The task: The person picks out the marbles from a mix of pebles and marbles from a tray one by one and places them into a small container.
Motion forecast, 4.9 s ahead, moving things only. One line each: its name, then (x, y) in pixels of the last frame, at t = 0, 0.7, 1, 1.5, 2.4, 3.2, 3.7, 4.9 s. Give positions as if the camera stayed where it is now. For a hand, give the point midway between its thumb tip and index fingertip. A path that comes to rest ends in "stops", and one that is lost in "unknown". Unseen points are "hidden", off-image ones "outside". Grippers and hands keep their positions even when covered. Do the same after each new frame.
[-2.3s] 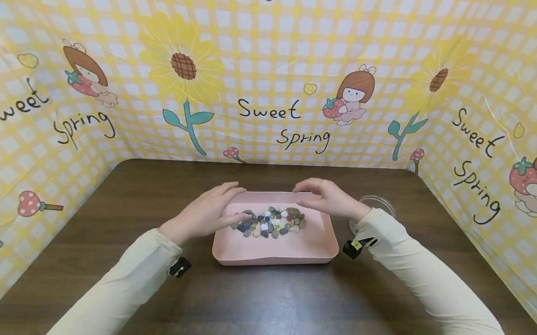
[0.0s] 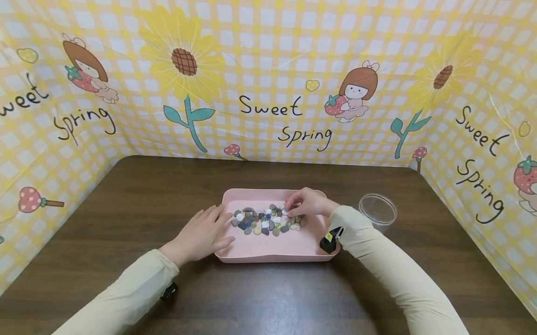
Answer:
red marble: (289, 216) (289, 215) (289, 215) (289, 215) (290, 206) (299, 203) (310, 201) (350, 201)
right hand: (279, 212) (280, 214) (280, 215) (279, 214) (281, 207) (290, 203) (302, 201) (340, 201)

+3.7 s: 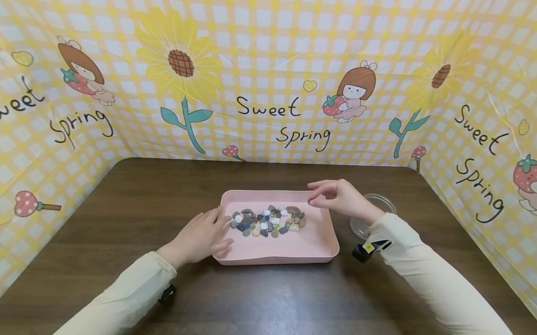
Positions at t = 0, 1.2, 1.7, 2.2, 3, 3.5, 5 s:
red marble: (309, 202) (348, 202) (366, 198) (372, 200) hidden hidden hidden
right hand: (300, 202) (339, 202) (355, 197) (362, 200) (361, 202) (346, 193) (286, 195)

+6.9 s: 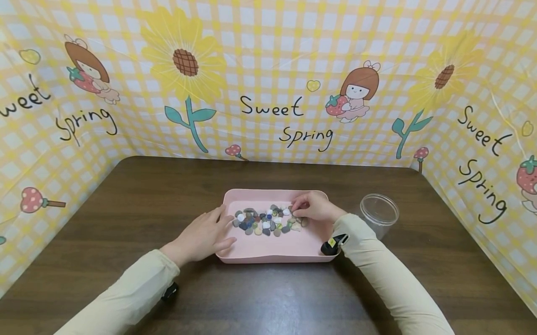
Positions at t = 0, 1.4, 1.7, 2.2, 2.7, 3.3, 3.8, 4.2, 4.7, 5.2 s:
dark green marble: (293, 215) (302, 195) (310, 194) (323, 196) (341, 196) (359, 197) (367, 197) (371, 196) hidden hidden
right hand: (284, 212) (294, 195) (301, 194) (313, 196) (331, 195) (349, 196) (356, 196) (360, 196) (362, 198) (360, 194)

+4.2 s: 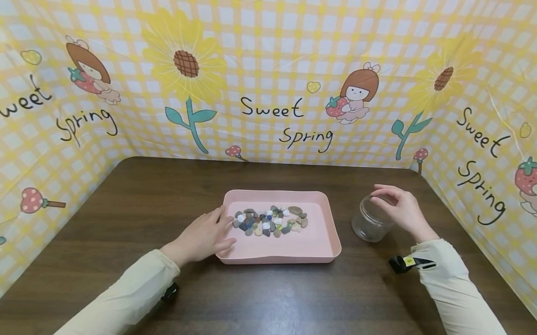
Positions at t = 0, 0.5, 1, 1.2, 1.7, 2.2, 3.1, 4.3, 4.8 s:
right hand: (360, 197) (362, 199) (360, 195) (352, 191) (320, 189) (298, 192) (278, 211) (280, 223) (279, 221)

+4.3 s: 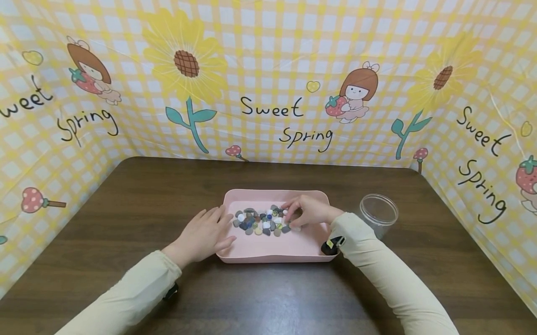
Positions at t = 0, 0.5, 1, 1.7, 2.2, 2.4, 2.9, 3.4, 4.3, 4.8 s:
green marble: (289, 223) (289, 222) (290, 211) (297, 203) (315, 200) (323, 200) (344, 196) (366, 197) (381, 200) hidden
right hand: (280, 223) (279, 220) (281, 210) (288, 203) (305, 201) (313, 200) (334, 196) (355, 197) (370, 199) (373, 198)

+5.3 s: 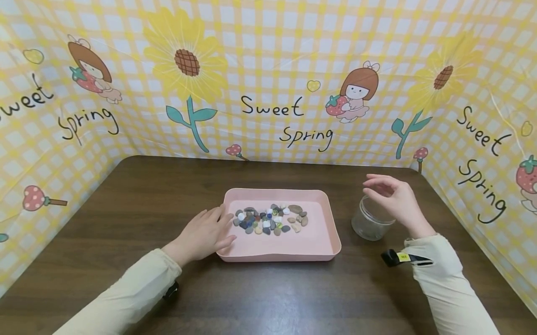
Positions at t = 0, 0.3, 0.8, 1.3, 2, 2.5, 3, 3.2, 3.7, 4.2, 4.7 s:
yellow marble: (279, 224) (279, 224) (279, 224) (279, 224) (279, 224) (279, 224) (279, 224) (278, 221) (279, 213) (282, 207) (293, 202)
right hand: (353, 187) (329, 186) (299, 190) (282, 199) (271, 216) (270, 222) (269, 223) (269, 220) (271, 212) (275, 206) (285, 201)

